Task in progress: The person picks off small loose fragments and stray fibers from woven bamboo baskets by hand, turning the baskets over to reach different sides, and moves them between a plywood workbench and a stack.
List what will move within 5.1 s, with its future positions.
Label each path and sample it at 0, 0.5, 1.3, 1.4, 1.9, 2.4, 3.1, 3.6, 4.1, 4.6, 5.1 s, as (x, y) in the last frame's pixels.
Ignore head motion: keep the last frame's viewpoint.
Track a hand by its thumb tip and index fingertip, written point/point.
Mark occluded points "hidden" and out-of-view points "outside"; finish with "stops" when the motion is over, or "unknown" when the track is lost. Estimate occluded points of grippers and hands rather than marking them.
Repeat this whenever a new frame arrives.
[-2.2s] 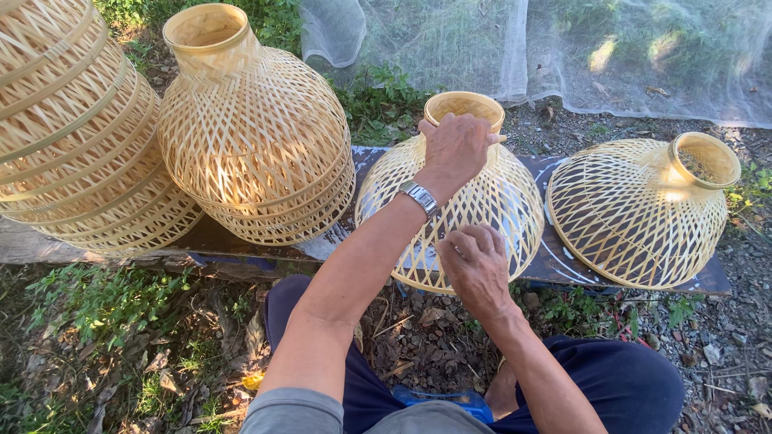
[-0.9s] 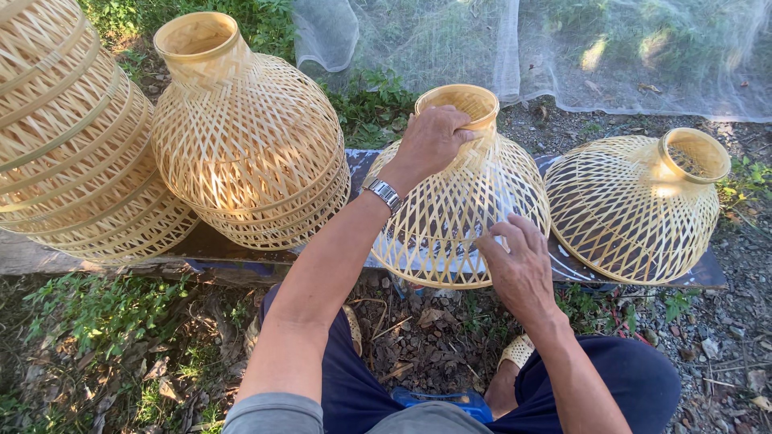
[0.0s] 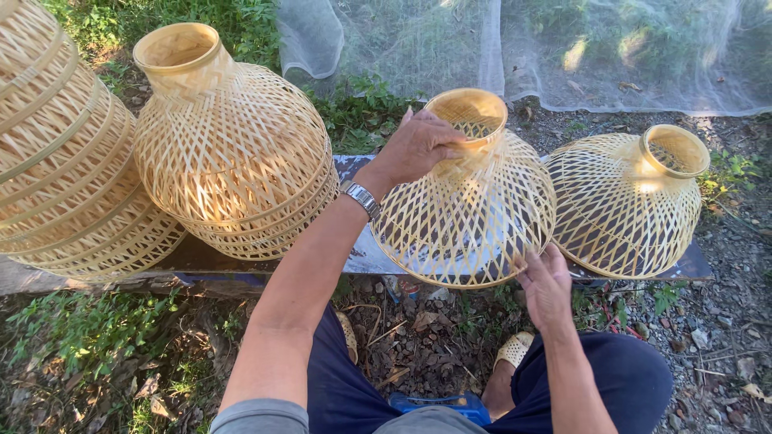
woven bamboo basket: (464, 195) (445, 197) (430, 197) (429, 196) (454, 115) (209, 40) (172, 125) (191, 124) stops
woven bamboo basket: (624, 203) (624, 203) (624, 203) (624, 203) (624, 203) (624, 203) (624, 203) (624, 203) (624, 203) (612, 216) (608, 213)
left hand: (454, 156)/(460, 143) (446, 177)/(453, 172) (391, 239)/(385, 218) (388, 237)/(381, 218) (382, 250)/(373, 239) (386, 244)/(379, 233) (389, 241)/(381, 231) (386, 243)/(379, 232) (396, 250)/(390, 235) (389, 254)/(386, 237) (388, 256)/(387, 234)
right hand: (532, 249)/(540, 239) (504, 274)/(499, 275) (454, 203)/(466, 179) (446, 188)/(455, 160) (463, 87)/(472, 71) outside (133, 69)/(134, 50) (290, 106)/(277, 69) (585, 176)/(610, 160) (615, 171)/(651, 159) (617, 173)/(645, 164)

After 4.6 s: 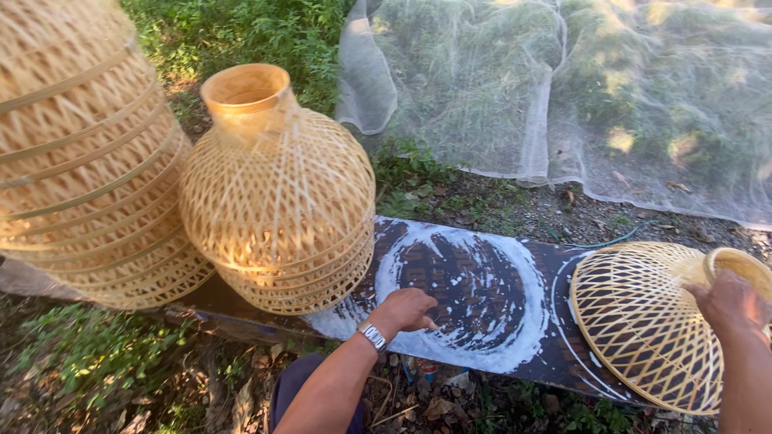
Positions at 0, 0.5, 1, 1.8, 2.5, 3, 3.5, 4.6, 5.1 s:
woven bamboo basket: (666, 323) (665, 314) (597, 273) (475, 295) (478, 298) (472, 286) (469, 288) (482, 296) (480, 296)
left hand: (433, 327)/(431, 307) (432, 330)/(432, 304) (429, 323)/(428, 298) (415, 301)/(407, 286) (478, 267)/(480, 238) (489, 256)/(487, 249) (489, 259)/(483, 250) (494, 264)/(497, 257) (483, 260)/(488, 262)
right hand: (676, 280)/(716, 275) (676, 282)/(706, 277) (603, 261)/(620, 250) (540, 289)/(555, 275) (486, 366)/(488, 342) (479, 354)/(483, 324) (470, 346)/(474, 324) (482, 356)/(487, 334) (482, 359)/(483, 341)

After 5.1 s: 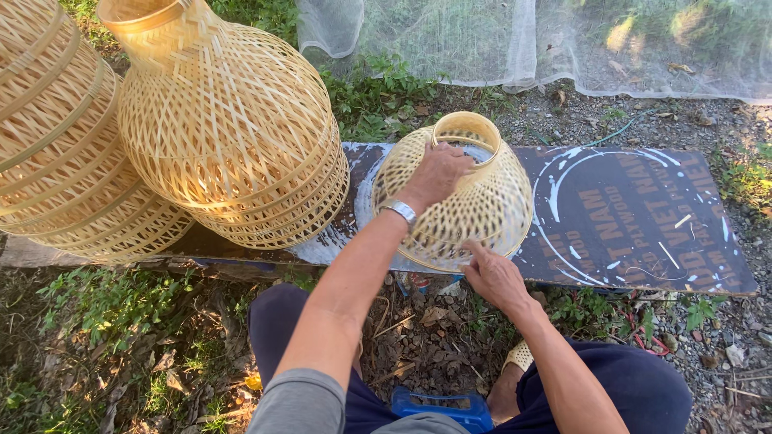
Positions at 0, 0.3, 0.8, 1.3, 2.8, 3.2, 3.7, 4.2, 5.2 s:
left hand: (461, 167)/(467, 169) (464, 176)/(462, 163) (465, 168)/(462, 169) (460, 178)/(458, 162) (464, 165)/(461, 166) (465, 170)/(465, 167) (474, 177)/(466, 177) (474, 176)/(467, 174) (465, 167)/(467, 164)
right hand: (468, 265)/(469, 249) (474, 260)/(475, 240) (465, 261)/(469, 241) (490, 265)/(496, 258) (453, 260)/(453, 236) (460, 264)/(459, 244) (459, 268)/(458, 241) (457, 266)/(455, 242) (455, 265)/(454, 235)

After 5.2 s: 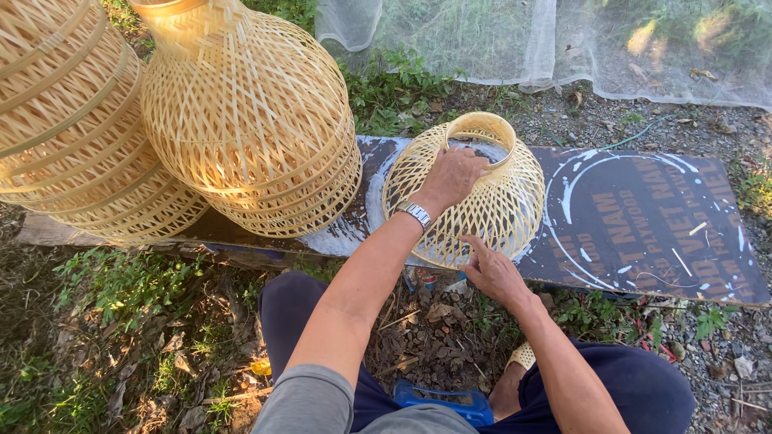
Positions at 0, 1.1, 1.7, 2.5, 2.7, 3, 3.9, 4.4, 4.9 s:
left hand: (481, 170)/(483, 167) (485, 180)/(482, 176) (470, 176)/(473, 170) (479, 179)/(480, 175) (477, 180)/(485, 173) (485, 187)/(490, 165) (476, 177)/(478, 176) (472, 180)/(478, 165) (467, 175)/(470, 170)
right hand: (465, 268)/(465, 237) (477, 267)/(479, 245) (491, 265)/(493, 251) (481, 270)/(480, 247) (496, 263)/(498, 249) (510, 259)/(513, 250) (521, 258)/(528, 253) (504, 263)/(505, 256) (468, 283)/(470, 251)

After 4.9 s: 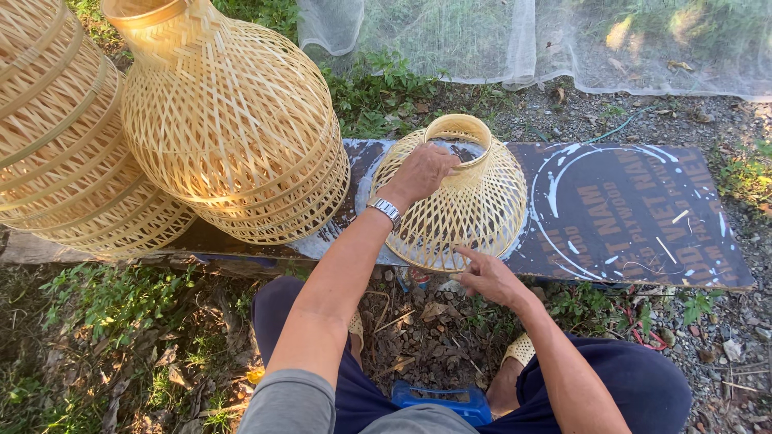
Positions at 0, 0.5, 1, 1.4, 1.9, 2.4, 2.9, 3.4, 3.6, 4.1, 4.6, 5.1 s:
left hand: (452, 171)/(454, 166) (450, 167)/(452, 164) (452, 169)/(455, 161) (455, 172)/(463, 164) (474, 176)/(465, 174) (472, 175)/(464, 172) (464, 172)/(468, 168) (468, 180)/(470, 162) (469, 174)/(472, 170) (469, 174)/(469, 167) (463, 170)/(463, 170) (455, 171)/(455, 169)
right hand: (457, 278)/(458, 247) (467, 259)/(465, 238) (459, 259)/(461, 239) (502, 244)/(505, 237) (486, 261)/(488, 244) (482, 260)/(485, 245) (526, 236)/(531, 230) (511, 254)/(507, 235) (508, 256)/(503, 236) (476, 264)/(471, 240) (473, 267)/(468, 244) (496, 252)/(498, 243)

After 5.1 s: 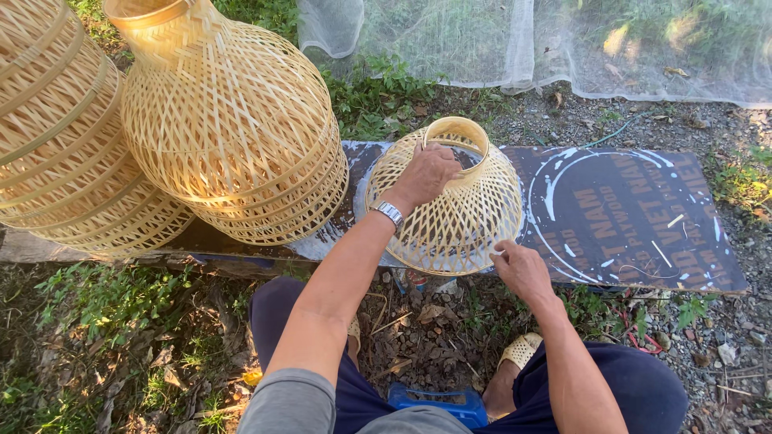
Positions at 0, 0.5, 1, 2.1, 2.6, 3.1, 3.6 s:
woven bamboo basket: (444, 199) (442, 197) (437, 196) (210, 19) (191, 85) (193, 81) (196, 77)
left hand: (455, 175)/(456, 173) (395, 185)/(399, 163) (379, 212)/(377, 193) (373, 224)/(365, 216) (376, 220)/(367, 210) (375, 219)/(366, 209) (386, 231)/(378, 218)
right hand: (496, 255)/(499, 246) (499, 245)/(505, 233) (448, 182)/(449, 156) outside (114, 11)/outside unknown

